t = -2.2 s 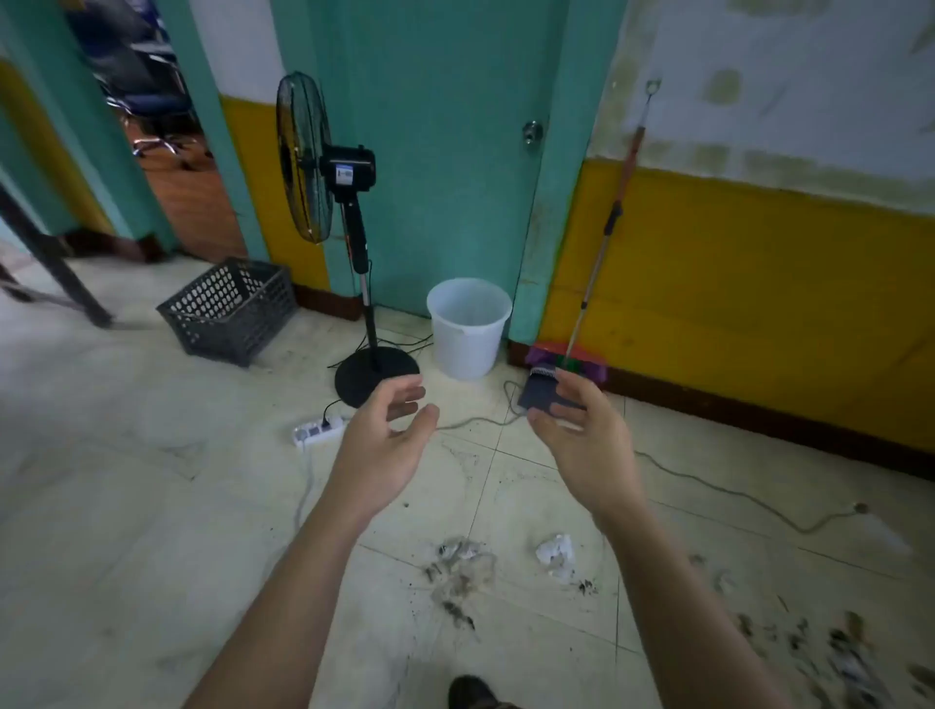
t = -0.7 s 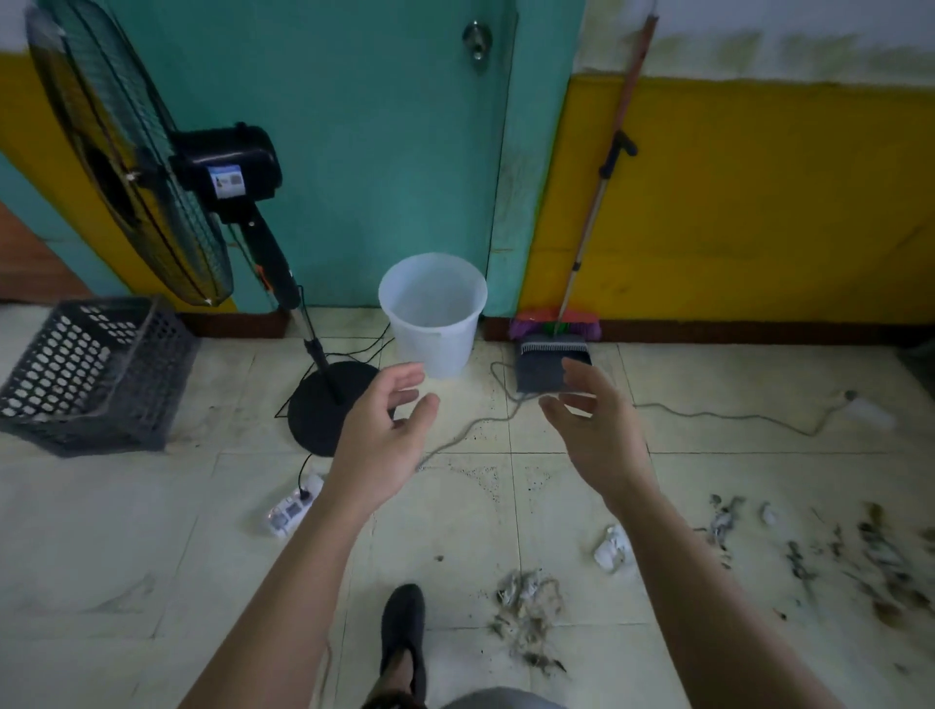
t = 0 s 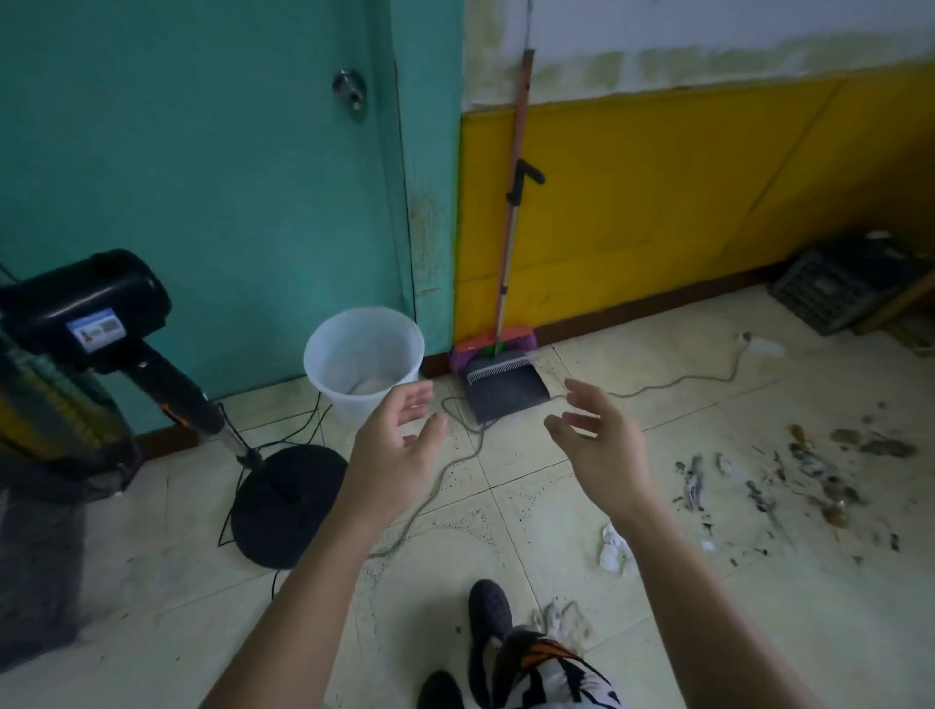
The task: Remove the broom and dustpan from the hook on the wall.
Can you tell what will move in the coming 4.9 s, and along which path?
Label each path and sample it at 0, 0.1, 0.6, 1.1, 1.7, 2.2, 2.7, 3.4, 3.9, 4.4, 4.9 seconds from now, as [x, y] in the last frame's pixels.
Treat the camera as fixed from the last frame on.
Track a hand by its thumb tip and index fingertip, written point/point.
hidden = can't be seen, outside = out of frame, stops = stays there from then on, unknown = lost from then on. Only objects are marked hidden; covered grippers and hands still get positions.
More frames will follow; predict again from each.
red broom with pink handle: [513, 219] [513, 219] [513, 219] [513, 219] [513, 219] [513, 219] [513, 219] [513, 219] [513, 219] [496, 206] [492, 210]
left hand: [443, 412]/[438, 384] [452, 396]/[447, 369] [513, 272]/[509, 252] [552, 214]/[546, 199] [533, 171]/[528, 161] [512, 132]/[509, 126] [522, 108]/[519, 103] [526, 76]/[523, 69] [528, 37]/[525, 34] stops
right hand: [552, 414]/[566, 375] [554, 400]/[569, 364] [590, 286]/[601, 262] [615, 228]/[626, 209] [591, 186]/[601, 171] [558, 144]/[567, 136] [560, 115]/[562, 110] [559, 78]/[556, 72] [547, 44]/[545, 44] [534, 31]/[530, 33] [531, 32]/[527, 35]

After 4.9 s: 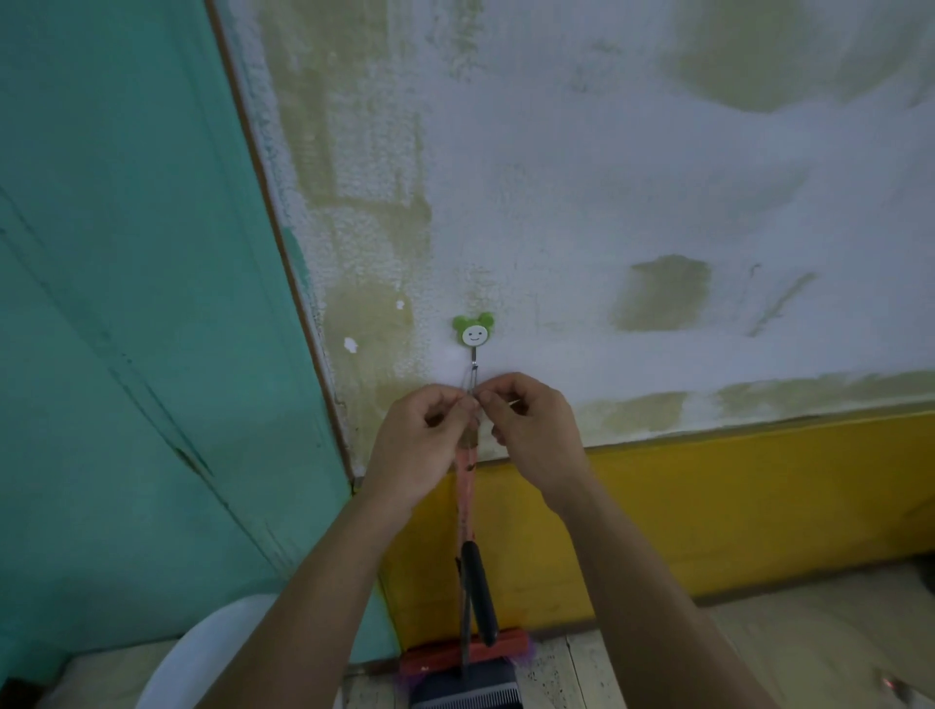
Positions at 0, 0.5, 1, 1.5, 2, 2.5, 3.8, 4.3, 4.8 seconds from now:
red broom with pink handle: [466, 509] [465, 510] [469, 509] [475, 508] [492, 526] [501, 550] [655, 631] [750, 680] outside
dark grey long-handled dustpan: [465, 687] [465, 687] [465, 687] [458, 697] outside outside outside outside outside
left hand: [468, 398]/[480, 411] [462, 403]/[477, 426] [459, 395]/[474, 404] [460, 378]/[478, 388] [495, 396]/[505, 413] [483, 505]/[473, 527] outside outside outside
right hand: [486, 391]/[475, 398] [485, 394]/[480, 416] [487, 390]/[491, 410] [490, 372]/[497, 394] [514, 376]/[503, 405] [518, 417]/[488, 425] outside outside outside

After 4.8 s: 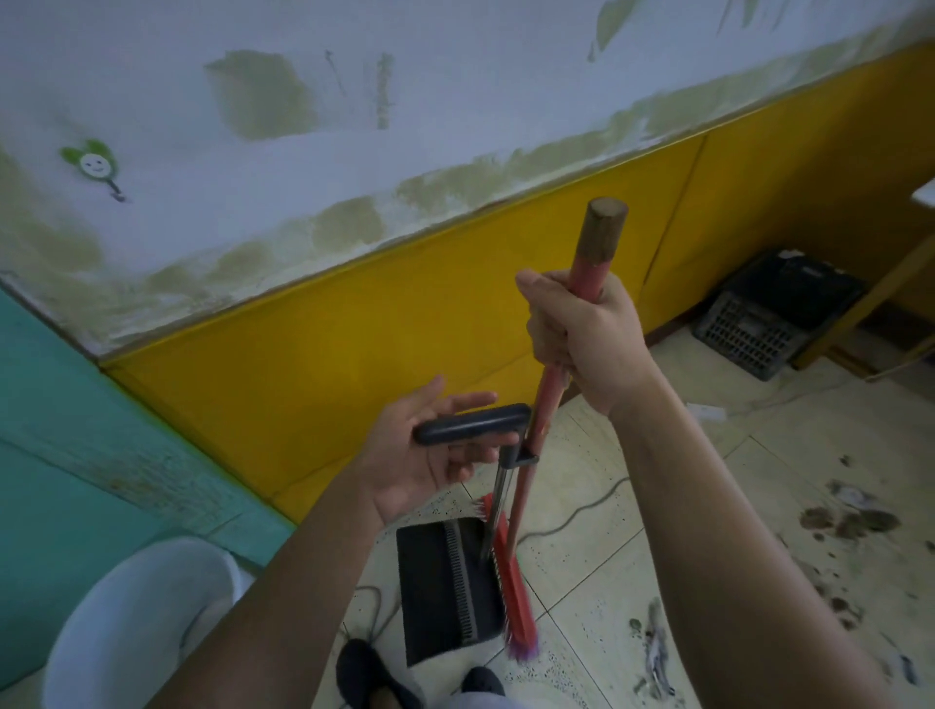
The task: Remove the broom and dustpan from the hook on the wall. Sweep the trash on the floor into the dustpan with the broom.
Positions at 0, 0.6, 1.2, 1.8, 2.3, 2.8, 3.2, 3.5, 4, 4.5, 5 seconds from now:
red broom with pink handle: [539, 424] [568, 469] [674, 515] [636, 508] [624, 485] [613, 460] [671, 450] [758, 478] [898, 463] [920, 446] [905, 379]
dark grey long-handled dustpan: [450, 585] [494, 555] [484, 548] [511, 528] [508, 488] [504, 449] [535, 430] [603, 425] [759, 430] [820, 387] [796, 330]
left hand: [451, 380]/[500, 407] [471, 370]/[495, 400] [522, 407]/[506, 437] [527, 409]/[496, 435] [559, 388]/[528, 405] [564, 361]/[536, 374] [614, 350]/[580, 355] [689, 348]/[662, 359] [831, 338]/[807, 351] [887, 300]/[860, 309] [884, 255]/[852, 268]
right hand: [519, 276]/[564, 321] [544, 323]/[579, 390] [687, 360]/[714, 414] [664, 437]/[665, 468] [654, 430]/[645, 444] [644, 448]/[666, 439] [680, 473]/[685, 465] [745, 534]/[748, 543] [878, 519]/[873, 526] [895, 489]/[893, 499] [881, 409]/[879, 423]

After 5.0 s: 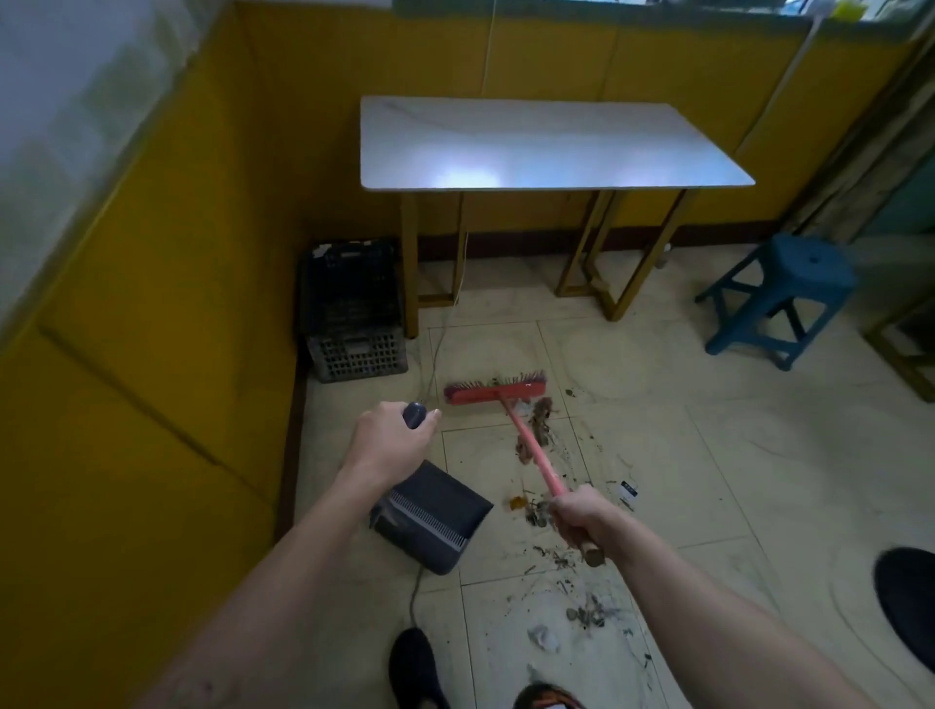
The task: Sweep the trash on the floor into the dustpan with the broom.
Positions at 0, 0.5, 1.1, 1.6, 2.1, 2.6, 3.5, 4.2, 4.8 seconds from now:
red broom with pink handle: [535, 450] [524, 392] [543, 311] [565, 314] [596, 338] [596, 375] [593, 499] [636, 573] [748, 686]
dark grey long-handled dustpan: [432, 516] [440, 415] [498, 323] [522, 310] [530, 326] [511, 349] [450, 452] [491, 570] outside
pile of paper scraps and debris: [544, 497] [544, 497] [544, 497] [544, 497] [544, 497] [544, 497] [547, 494] [557, 526] [574, 602]
left hand: [435, 408]/[421, 441] [442, 340]/[430, 363] [491, 277]/[483, 292] [513, 271]/[505, 284] [529, 282]/[518, 295] [514, 293]/[500, 309] [471, 372]/[455, 388] [507, 453]/[490, 466] [575, 575]/[561, 581]
right hand: [554, 514]/[559, 517] [553, 444]/[557, 443] [562, 345]/[565, 350] [596, 341]/[601, 347] [640, 373]/[646, 375] [630, 420]/[642, 423] [643, 570]/[659, 572] [704, 658]/[711, 649] outside

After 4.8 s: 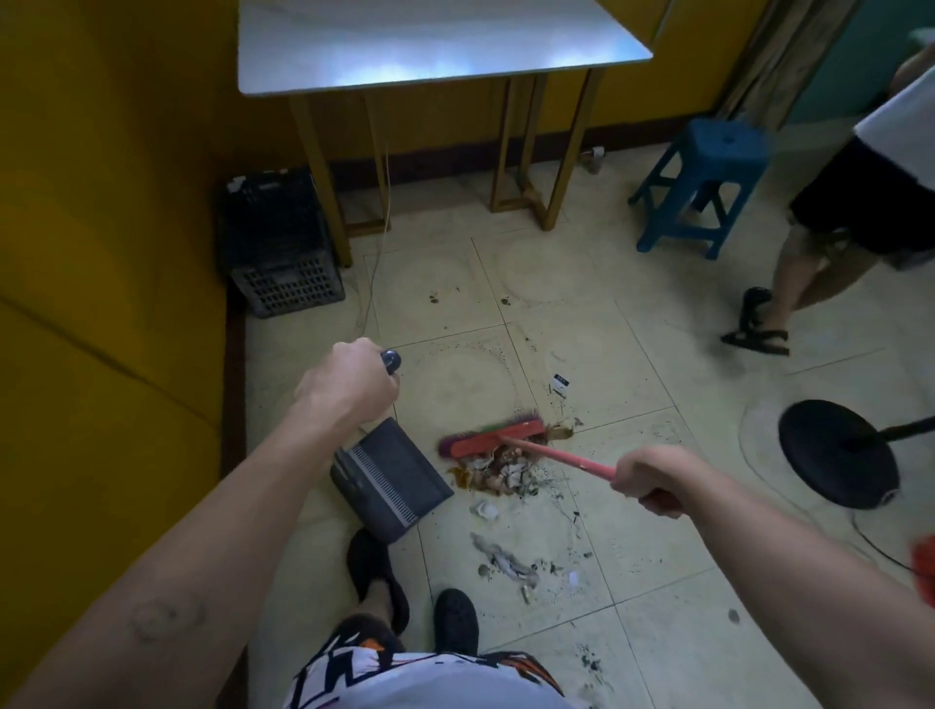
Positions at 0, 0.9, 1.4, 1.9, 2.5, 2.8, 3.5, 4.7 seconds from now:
red broom with pink handle: [571, 460] [464, 483] [426, 593] [445, 640] [542, 578] [601, 572] [694, 599] [534, 361]
dark grey long-handled dustpan: [390, 481] [292, 650] outside outside outside outside outside [434, 406]
pile of paper scraps and debris: [501, 471] [504, 469] [504, 469] [504, 469] [511, 470] [519, 472] [551, 517] [550, 494]
left hand: [387, 368]/[378, 375] [236, 541]/[218, 581] outside outside outside outside [519, 645]/[505, 660] [410, 304]/[400, 325]
right hand: [636, 485]/[638, 487] [511, 538]/[513, 521] [497, 656]/[495, 619] [540, 695]/[535, 664] [639, 605]/[644, 598] [709, 603]/[708, 595] [796, 612]/[811, 608] [595, 402]/[601, 410]

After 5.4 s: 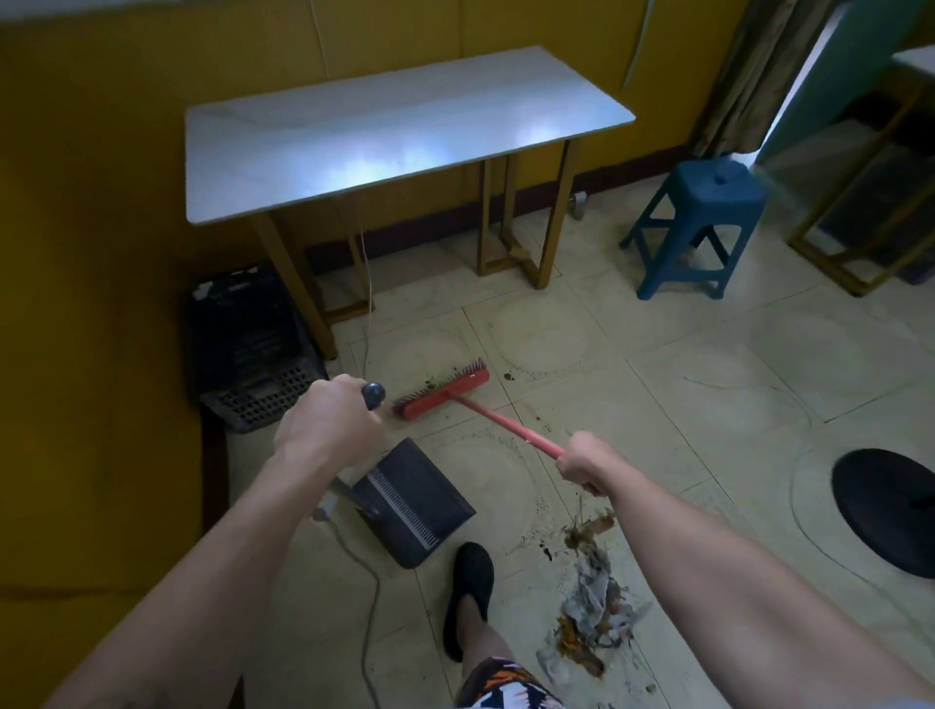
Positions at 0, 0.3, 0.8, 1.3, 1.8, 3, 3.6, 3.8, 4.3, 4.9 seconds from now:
red broom with pink handle: [516, 428] [506, 378] [526, 370] [594, 404] [622, 449] [614, 646] outside outside outside outside
dark grey long-handled dustpan: [412, 503] [436, 408] [472, 368] [503, 372] [494, 377] [430, 527] [447, 650] [453, 689] outside outside
pile of paper scraps and debris: [593, 607] [593, 607] [593, 607] [593, 607] [593, 607] [570, 609] [580, 695] outside outside outside
left hand: [376, 400]/[369, 407] [414, 329]/[403, 342] [452, 302]/[446, 309] [506, 305]/[497, 314] [512, 315]/[500, 323] [501, 426]/[489, 435] [533, 518]/[509, 514] [543, 547]/[516, 545] [562, 606]/[543, 596] [560, 614]/[545, 595]
right hand: [572, 469]/[577, 469] [545, 407]/[556, 414] [582, 405]/[582, 408] [646, 455]/[649, 462] [677, 520]/[679, 521] outside outside outside outside outside

